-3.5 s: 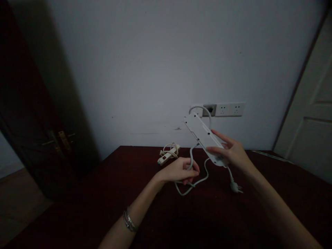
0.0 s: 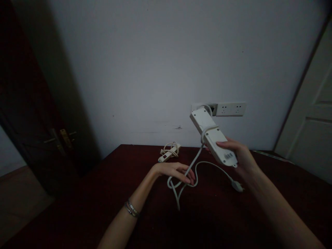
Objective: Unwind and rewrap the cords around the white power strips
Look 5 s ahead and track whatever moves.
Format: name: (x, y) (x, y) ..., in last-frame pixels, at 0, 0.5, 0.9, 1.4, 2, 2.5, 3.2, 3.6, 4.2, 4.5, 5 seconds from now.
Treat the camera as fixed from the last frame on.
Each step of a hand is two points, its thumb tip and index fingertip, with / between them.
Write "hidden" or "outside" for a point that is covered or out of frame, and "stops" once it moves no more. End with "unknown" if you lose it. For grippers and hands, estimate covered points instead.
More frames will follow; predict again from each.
large white power strip with cord: (213, 136) (222, 132) (227, 130) (235, 127) (229, 132) (228, 135) (213, 140) (209, 143) (192, 188) (188, 159) (199, 146)
left hand: (191, 185)/(196, 182) (179, 176)/(186, 177) (183, 183)/(191, 180) (181, 175)/(187, 170) (173, 143)/(177, 149) (156, 136)/(157, 141) (164, 157)/(158, 159) (195, 175)/(199, 176) (179, 155)/(183, 153) (189, 159)/(192, 160) (192, 157)/(193, 157)
right hand: (216, 143)/(209, 139) (228, 143)/(219, 134) (233, 143)/(223, 137) (241, 141)/(231, 133) (229, 140)/(228, 132) (229, 142)/(226, 138) (217, 148)/(213, 138) (211, 149)/(214, 138) (214, 188)/(200, 186) (200, 169)/(189, 155) (200, 150)/(202, 143)

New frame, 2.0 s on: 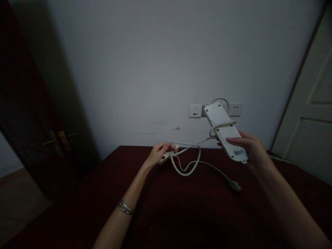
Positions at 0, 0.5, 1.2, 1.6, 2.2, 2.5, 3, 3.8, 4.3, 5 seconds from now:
large white power strip with cord: (225, 132) (224, 135) (209, 140) (206, 144) (189, 188) (186, 159) (197, 147) (179, 146) (170, 142) (179, 149)
left hand: (171, 144)/(175, 149) (154, 137)/(155, 142) (162, 158)/(157, 160) (193, 175)/(197, 176) (177, 155)/(181, 154) (187, 160)/(190, 160) (190, 157)/(191, 158) (180, 150)/(179, 151) (171, 145)/(171, 148) (178, 149)/(179, 152)
right hand: (225, 141)/(224, 132) (225, 142)/(222, 138) (213, 148)/(210, 139) (208, 149)/(211, 139) (211, 188)/(198, 186) (197, 169)/(187, 156) (197, 151)/(200, 144) (203, 156)/(202, 154) (235, 177)/(235, 175) (215, 145)/(211, 141)

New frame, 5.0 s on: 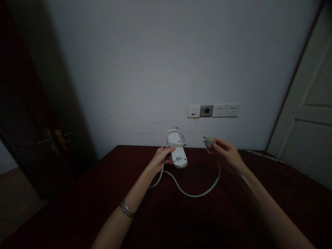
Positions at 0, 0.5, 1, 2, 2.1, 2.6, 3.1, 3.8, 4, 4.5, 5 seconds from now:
large white power strip with cord: (177, 149) (180, 150) (182, 152) (185, 154) (186, 154) (189, 158) (186, 162) (187, 159) (187, 159) (190, 162) (191, 157)
right hand: (212, 145)/(208, 141) (189, 161)/(184, 155) (190, 163)/(187, 152) (190, 165)/(190, 161) (189, 165)/(190, 161) (192, 164)/(189, 156) (192, 157)/(190, 149) (187, 162)/(184, 155) (186, 163)/(185, 155) (190, 158)/(189, 153) (191, 154)/(194, 153)

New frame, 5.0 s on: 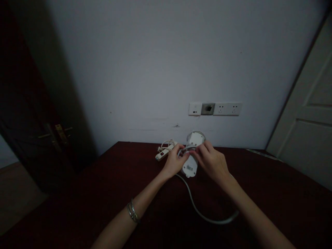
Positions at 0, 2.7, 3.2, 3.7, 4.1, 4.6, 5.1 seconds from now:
large white power strip with cord: (192, 154) (171, 147) (176, 145) (176, 147) (170, 145) (162, 148) (168, 148)
left hand: (189, 154)/(186, 152) (164, 145)/(164, 139) (173, 147)/(174, 143) (178, 158)/(177, 141) (172, 143)/(170, 139) (165, 146)/(162, 143) (171, 146)/(171, 141)

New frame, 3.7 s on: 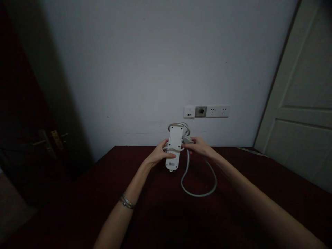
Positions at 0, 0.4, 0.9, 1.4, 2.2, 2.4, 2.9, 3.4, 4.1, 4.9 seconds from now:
large white power strip with cord: (174, 147) (168, 146) (161, 149) (166, 148) (167, 148) (161, 146) (181, 170) (162, 149) (169, 165) (172, 161)
left hand: (176, 157)/(175, 142) (170, 144)/(168, 141) (164, 148)/(161, 144) (169, 147)/(169, 142) (164, 147)/(167, 142) (160, 148)/(163, 141) (181, 174)/(183, 165) (164, 147)/(158, 145) (161, 167)/(164, 154) (172, 165)/(168, 156)
right hand: (181, 145)/(185, 147) (187, 139)/(192, 143) (210, 114)/(214, 117) (212, 107)/(218, 110) (203, 120)/(208, 120) (210, 117)/(218, 117) (186, 96)/(191, 97) (210, 114)/(212, 115) (218, 157)/(222, 159) (207, 99)/(208, 100)

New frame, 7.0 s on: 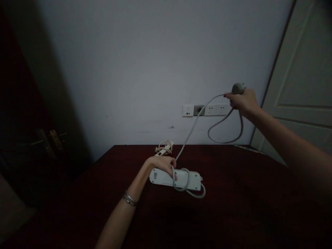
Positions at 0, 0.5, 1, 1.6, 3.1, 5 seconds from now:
large white power strip with cord: (175, 178) (158, 146) (158, 140) (166, 143) (171, 148) hidden
left hand: (174, 180)/(175, 170) (157, 145)/(157, 144) (158, 141)/(157, 133) (164, 144)/(163, 133) (166, 153)/(169, 140) unknown
right hand: (224, 97)/(230, 98) (223, 162)/(219, 162) (185, 165)/(188, 167) (188, 142)/(181, 133) (193, 134)/(189, 140) unknown

